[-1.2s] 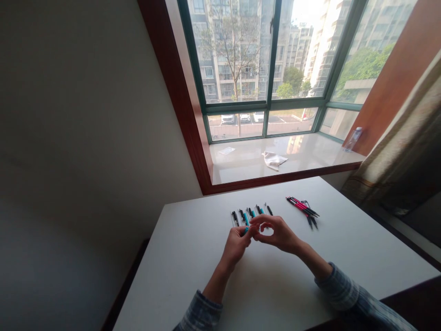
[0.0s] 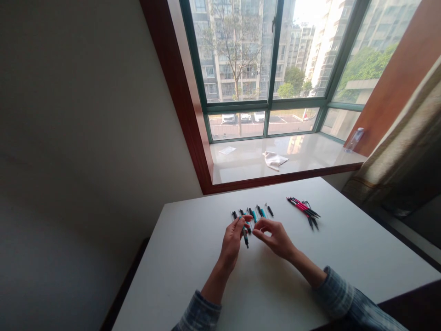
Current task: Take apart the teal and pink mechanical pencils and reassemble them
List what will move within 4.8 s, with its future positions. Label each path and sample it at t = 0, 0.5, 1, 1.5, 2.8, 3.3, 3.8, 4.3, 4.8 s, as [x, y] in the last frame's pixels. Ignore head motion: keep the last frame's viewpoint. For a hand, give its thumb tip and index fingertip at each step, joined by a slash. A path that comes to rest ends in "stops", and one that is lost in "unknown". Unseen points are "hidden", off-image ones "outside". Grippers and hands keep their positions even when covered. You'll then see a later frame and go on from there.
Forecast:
teal mechanical pencil barrel: [245, 237] [244, 226] [256, 217] [280, 211] [272, 216] stops
left hand: [245, 217]/[251, 218] [244, 218]/[241, 214] [256, 225]/[253, 222] [252, 223]/[249, 223] [257, 226]/[253, 228] [251, 221]/[247, 216] [249, 219]/[247, 217] [247, 219]/[246, 216] [245, 217]/[245, 217]
right hand: [253, 230]/[255, 232] [248, 234]/[248, 229] [261, 210]/[261, 204] [281, 217]/[278, 216] [265, 228]/[264, 224] [266, 212]/[264, 213] [271, 212]/[266, 215] [289, 201]/[287, 201] [309, 201]/[309, 201]

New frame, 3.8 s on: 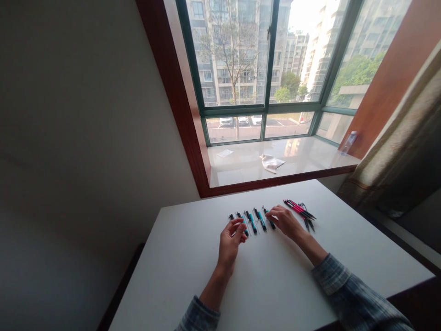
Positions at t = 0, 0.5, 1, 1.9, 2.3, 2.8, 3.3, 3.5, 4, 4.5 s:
pink mechanical pencil: [300, 207] [302, 206] [302, 206] [253, 248] [251, 247] [250, 249] [227, 271] [208, 269] [207, 265] [213, 258]
small metal pencil tip: hidden hidden hidden [265, 236] [262, 235] [261, 235] [253, 240] [239, 247] [237, 251] [238, 248]
black pencil grip: hidden hidden hidden [258, 240] [255, 240] [254, 241] [235, 252] [216, 245] [217, 244] [221, 243]
left hand: [246, 223]/[244, 220] [245, 223]/[244, 220] [242, 221]/[243, 221] [249, 248]/[253, 245] [248, 248]/[252, 245] [247, 245]/[252, 249] [227, 258]/[238, 263] [213, 253]/[223, 255] [212, 252]/[222, 255] [216, 251]/[225, 255]
right hand: [268, 215]/[264, 218] [286, 204]/[284, 204] [306, 204]/[306, 204] [270, 224]/[277, 241] [261, 233]/[267, 244] [261, 234]/[257, 233] [253, 243]/[252, 237] [243, 255]/[236, 249] [245, 259]/[239, 259] [242, 251]/[237, 255]

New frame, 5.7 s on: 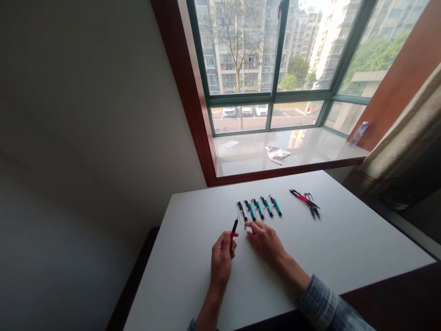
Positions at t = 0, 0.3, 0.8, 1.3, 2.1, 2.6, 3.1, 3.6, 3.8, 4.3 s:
pink mechanical pencil: [232, 237] [233, 236] [243, 241] [240, 241] [239, 240] [239, 243] [235, 242] stops
black pencil grip: [235, 226] [235, 226] [247, 231] [243, 231] [242, 230] [244, 222] [252, 224] [253, 237] [252, 233] [249, 233]
thin pencil lead tube: hidden hidden hidden hidden hidden [241, 233] [235, 228] stops
left hand: [230, 231]/[238, 235] [232, 233]/[240, 236] [242, 240]/[247, 252] [239, 239]/[244, 249] [237, 239]/[245, 248] [238, 238]/[247, 246] [233, 237]/[244, 239] stops
right hand: [251, 231]/[244, 226] [251, 228]/[253, 234] [245, 233]/[252, 240] [244, 235]/[239, 218] [244, 232]/[241, 214] [247, 223]/[245, 207] [251, 226]/[248, 223] [262, 244]/[246, 227] [259, 241]/[246, 222] [254, 240]/[244, 221]

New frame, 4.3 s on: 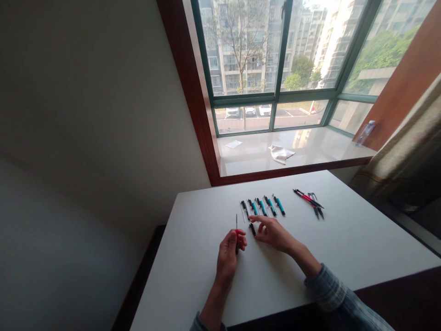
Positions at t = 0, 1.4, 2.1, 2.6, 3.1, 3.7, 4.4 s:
pink mechanical pencil: [237, 237] [230, 243] [225, 242] [226, 242] [226, 242] [234, 245] [238, 244]
thin pencil lead tube: [236, 222] [248, 253] [245, 244] [248, 240] [248, 237] [250, 244] [250, 244]
left hand: [234, 231]/[245, 235] [243, 233]/[243, 238] [237, 231]/[237, 237] [238, 232]/[238, 237] [239, 232]/[238, 238] [246, 236]/[246, 242] [249, 240]/[248, 249]
right hand: [258, 237]/[248, 219] [248, 253]/[251, 257] [252, 256]/[243, 258] [252, 248]/[245, 253] [255, 246]/[246, 247] [261, 237]/[252, 232] [249, 245]/[241, 239]

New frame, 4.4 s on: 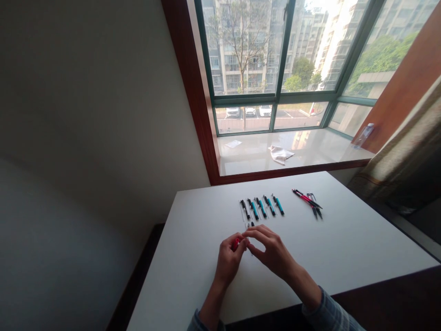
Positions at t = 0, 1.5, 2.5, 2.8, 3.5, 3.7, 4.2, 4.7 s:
pink mechanical pencil: [237, 242] [230, 234] [248, 234] [250, 229] [272, 236] [269, 236] [264, 235] [260, 237]
left hand: [248, 238]/[247, 247] [235, 231]/[242, 231] [240, 233]/[239, 227] [243, 235]/[241, 229] stops
right hand: [248, 243]/[240, 237] [260, 229]/[252, 229] [257, 239]/[256, 238] [259, 226]/[256, 226] [273, 245]/[275, 244] [272, 244]/[274, 243] [268, 242]/[264, 239] [263, 245]/[258, 242]

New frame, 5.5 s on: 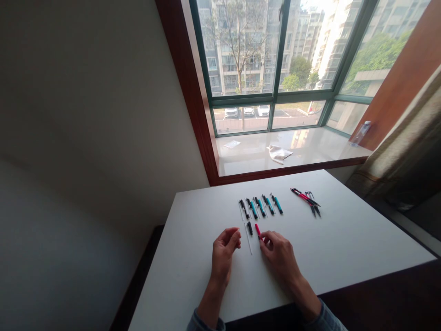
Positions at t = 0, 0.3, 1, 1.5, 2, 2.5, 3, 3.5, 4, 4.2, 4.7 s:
pink mechanical pencil: [306, 198] [306, 198] [306, 198] [306, 198] [306, 198] [306, 198] [306, 198] [305, 197] [301, 209] [287, 235] [249, 236]
left hand: [241, 233]/[239, 230] [241, 233]/[240, 230] [244, 234]/[246, 233] [251, 237]/[253, 238] [237, 230]/[237, 223] [238, 230]/[238, 226] [236, 230]/[238, 227] [237, 227]/[239, 227] [236, 228]/[238, 227] [251, 237]/[249, 229] [252, 238]/[255, 232]
right hand: [262, 241]/[259, 240] [261, 242]/[258, 242] [259, 239]/[255, 240] [250, 240]/[249, 236] [252, 232]/[249, 233] [250, 236]/[245, 234] [285, 209]/[281, 208] [317, 200]/[319, 205] [316, 195]/[310, 196] [283, 210]/[280, 213] [262, 224]/[260, 229]

